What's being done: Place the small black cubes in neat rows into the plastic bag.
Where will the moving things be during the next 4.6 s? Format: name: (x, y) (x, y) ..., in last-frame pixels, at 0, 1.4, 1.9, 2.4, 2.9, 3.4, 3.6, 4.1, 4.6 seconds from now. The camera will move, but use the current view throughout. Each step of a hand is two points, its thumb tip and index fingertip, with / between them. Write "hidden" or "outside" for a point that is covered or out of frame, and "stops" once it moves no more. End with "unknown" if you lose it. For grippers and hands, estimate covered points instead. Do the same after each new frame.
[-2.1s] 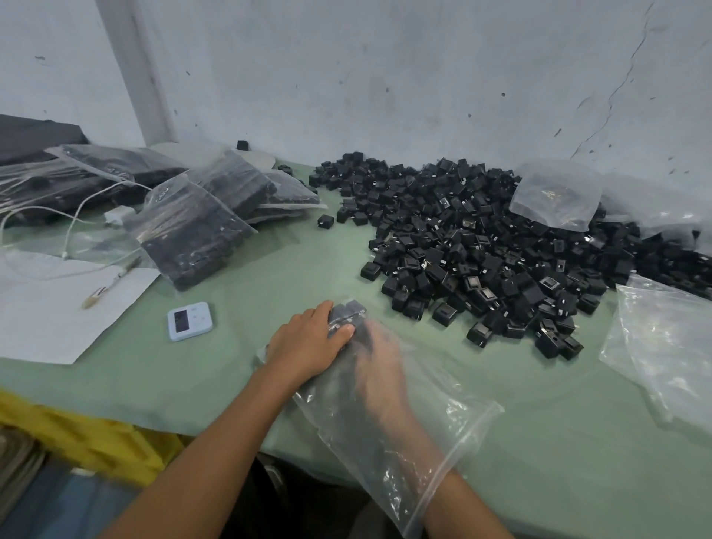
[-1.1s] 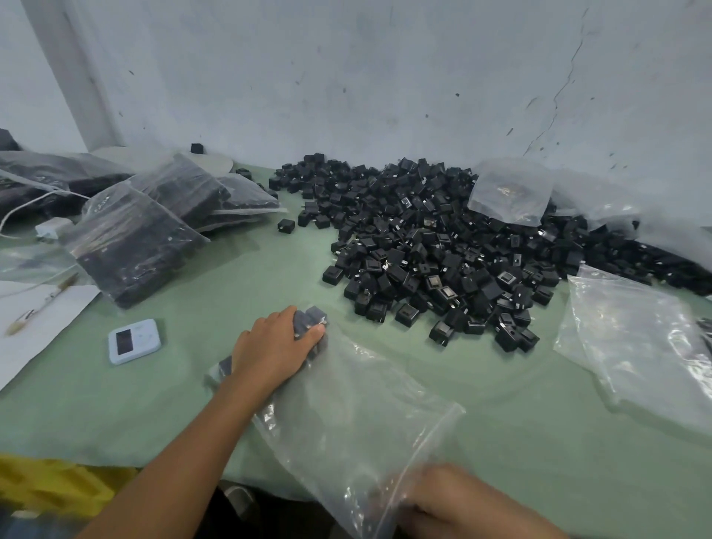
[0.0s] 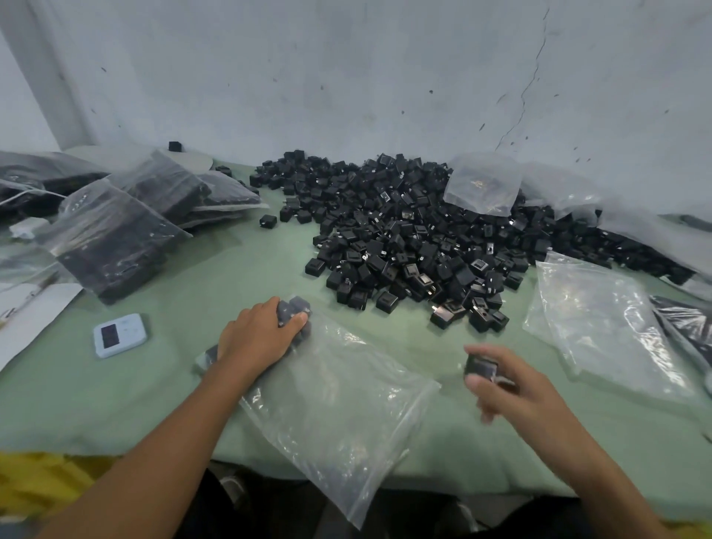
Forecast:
clear zip bag with rows of cubes: (323, 398) (319, 390) (323, 396) (326, 392) (317, 379) (316, 360) (316, 369) (306, 367) (310, 367)
small black cube: (481, 368) (322, 329) (315, 322) (315, 319) hidden hidden hidden hidden hidden
small black cube: (442, 317) (442, 317) (442, 317) (442, 317) (442, 317) (442, 311) (443, 324) (386, 423) (271, 376)
left hand: (303, 310)/(281, 325) (303, 310)/(283, 321) (301, 309)/(281, 320) (301, 308)/(283, 303) (296, 298)/(283, 288) (430, 484)/(403, 429) (386, 479)/(371, 422) (372, 444)/(370, 406) (370, 436)/(374, 407)
right hand: (469, 384)/(465, 355) (318, 337)/(320, 328) (315, 342)/(296, 334) (311, 340)/(311, 320) (321, 367)/(318, 333) (435, 313)/(433, 297) (435, 332)/(439, 314) (383, 431)/(366, 416) (265, 389)/(273, 377)

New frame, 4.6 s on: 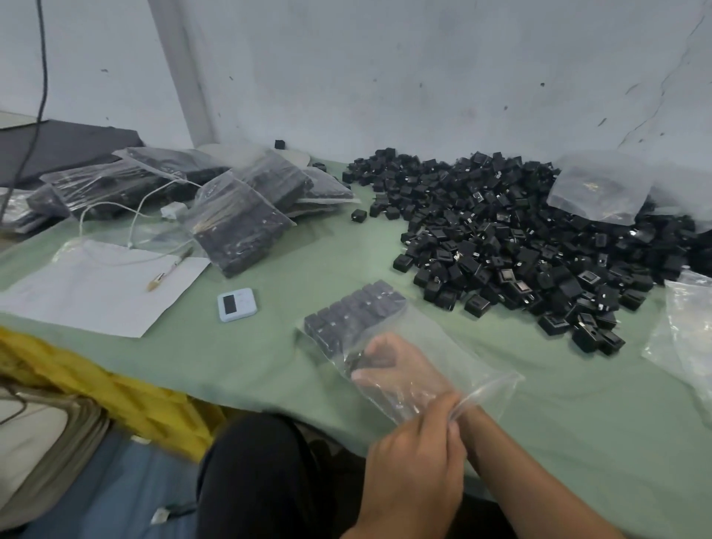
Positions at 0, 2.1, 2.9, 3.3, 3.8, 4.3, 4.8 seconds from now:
clear zip bag with rows of cubes: (403, 358) (404, 370) stops
small black cube: (362, 361) (365, 377) hidden hidden hidden hidden hidden
small black cube: (477, 304) (477, 304) (477, 304) (473, 306) (454, 335) (427, 376) (360, 353)
left hand: (465, 436)/(468, 409) (349, 390)/(363, 356) (315, 408)/(340, 372) (314, 409)/(343, 370) (313, 420)/(339, 371) (321, 404)/(344, 355) (324, 398)/(345, 349)
right hand: (356, 372)/(364, 362) (363, 366)/(356, 362) (512, 440)/(493, 436) (472, 310)/(464, 287) (572, 405)/(562, 392) (432, 389)/(420, 374) (360, 359)/(350, 350)

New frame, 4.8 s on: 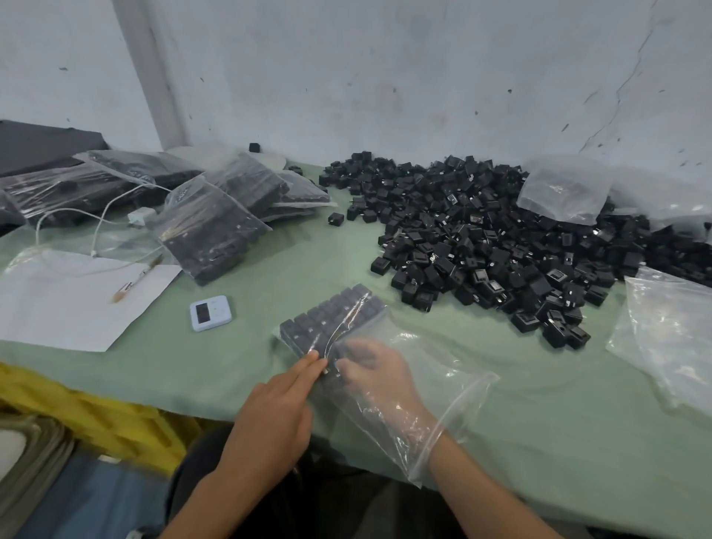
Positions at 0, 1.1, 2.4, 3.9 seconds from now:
small black cube: (465, 295) (465, 295) (546, 348) (356, 345)
left hand: (303, 405)/(323, 354) (311, 389)/(326, 362) (313, 395)/(325, 366) (315, 395)/(329, 352)
right hand: (339, 364)/(329, 355) (351, 372)/(340, 358) (530, 367)/(519, 348) (342, 347)/(344, 345)

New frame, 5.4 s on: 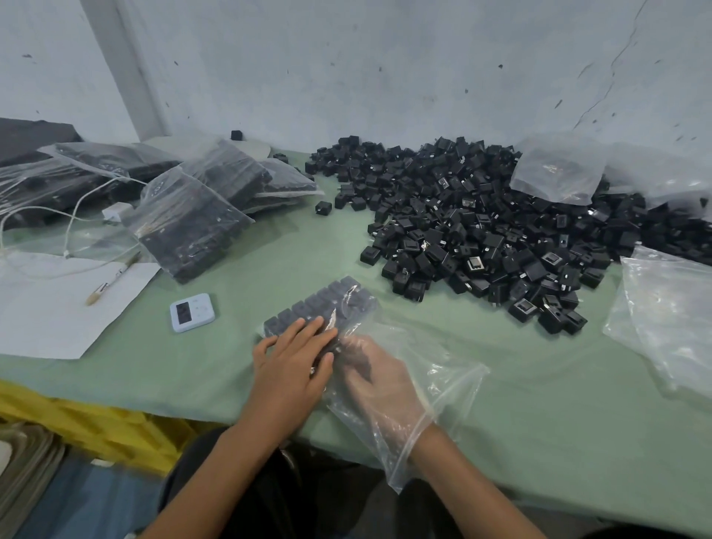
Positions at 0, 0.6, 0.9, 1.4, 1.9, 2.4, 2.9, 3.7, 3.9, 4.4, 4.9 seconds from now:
clear zip bag with rows of cubes: (373, 376) (375, 374) (370, 376) (371, 376) (373, 374) (368, 370) (375, 376) (371, 375) (371, 370) (378, 359) (377, 368)
small black cube: (415, 290) (415, 290) (411, 288) (510, 335) (481, 466) (375, 355) (351, 337) hidden hidden hidden hidden
left hand: (328, 352)/(335, 328) (326, 351)/(336, 329) (325, 347)/(336, 327) (324, 349)/(335, 329) (325, 349)/(335, 328) (324, 348)/(334, 326) (327, 351)/(335, 326) (328, 356)/(347, 335) (327, 358)/(347, 343) stops
right hand: (349, 364)/(344, 343) (455, 295)/(441, 289) (402, 298)/(415, 278) (507, 332)/(498, 318) (476, 466)/(457, 432) (376, 360)/(363, 352) (361, 346)/(351, 325) (359, 387)/(342, 363) (479, 423)/(461, 426) (474, 276)/(467, 270) (472, 285)/(479, 268)

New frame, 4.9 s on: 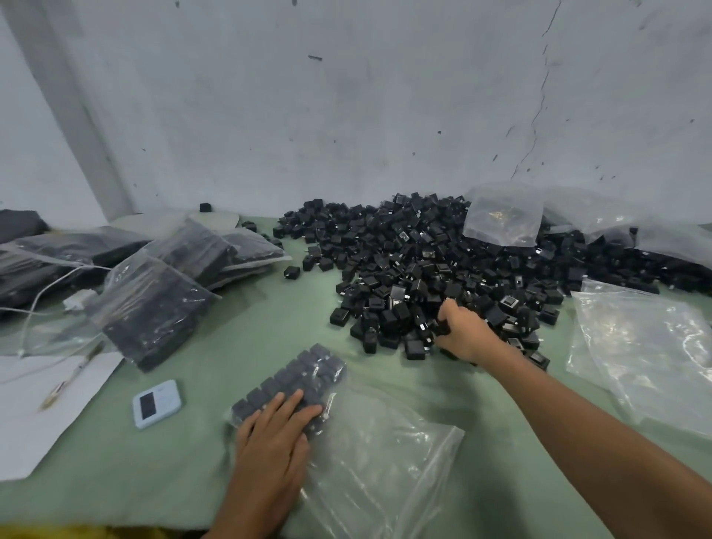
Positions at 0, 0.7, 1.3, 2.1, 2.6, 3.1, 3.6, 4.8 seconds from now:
small black cube: (442, 328) outside (351, 419) (334, 411) hidden hidden hidden hidden
small black cube: (414, 349) (414, 349) (414, 349) (414, 349) (414, 349) (413, 351) (485, 387) (347, 393)
left hand: (301, 437)/(322, 415) (300, 435)/(318, 406) (299, 434)/(319, 405) (301, 435)/(316, 402) (311, 432)/(330, 395) (307, 440)/(324, 414) (308, 433)/(327, 397) (309, 431)/(329, 387)
right hand: (438, 337)/(443, 320) (482, 512)/outside (350, 413)/(340, 403) (343, 404)/(327, 385) (339, 434)/(335, 410) (423, 353)/(405, 342) (483, 387)/(472, 371) (350, 394)/(346, 373)

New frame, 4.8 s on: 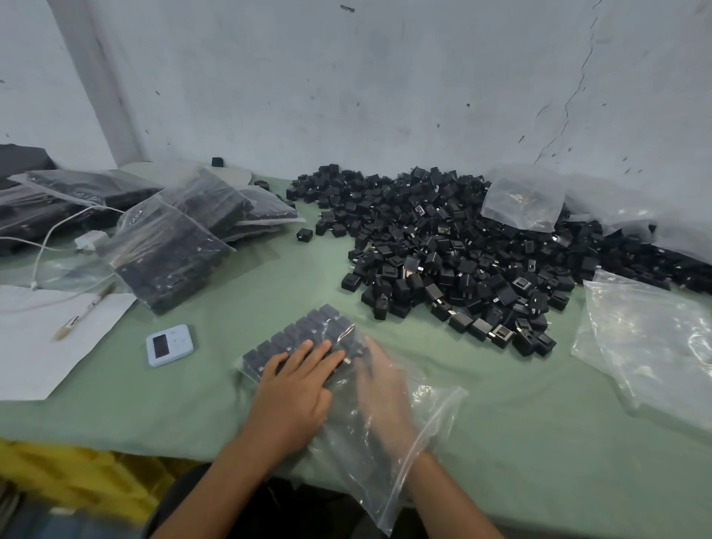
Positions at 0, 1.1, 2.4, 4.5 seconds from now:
clear zip bag with rows of cubes: (356, 406) (351, 403) (355, 407) (346, 394)
small black cube: (459, 321) (459, 321) (505, 459) hidden
left hand: (320, 383)/(340, 346) (341, 356)/(354, 326) (340, 358)/(353, 329) (472, 421)/(445, 378)
right hand: (361, 354)/(358, 334) (476, 422)/(458, 416) (508, 464)/(486, 446) unknown

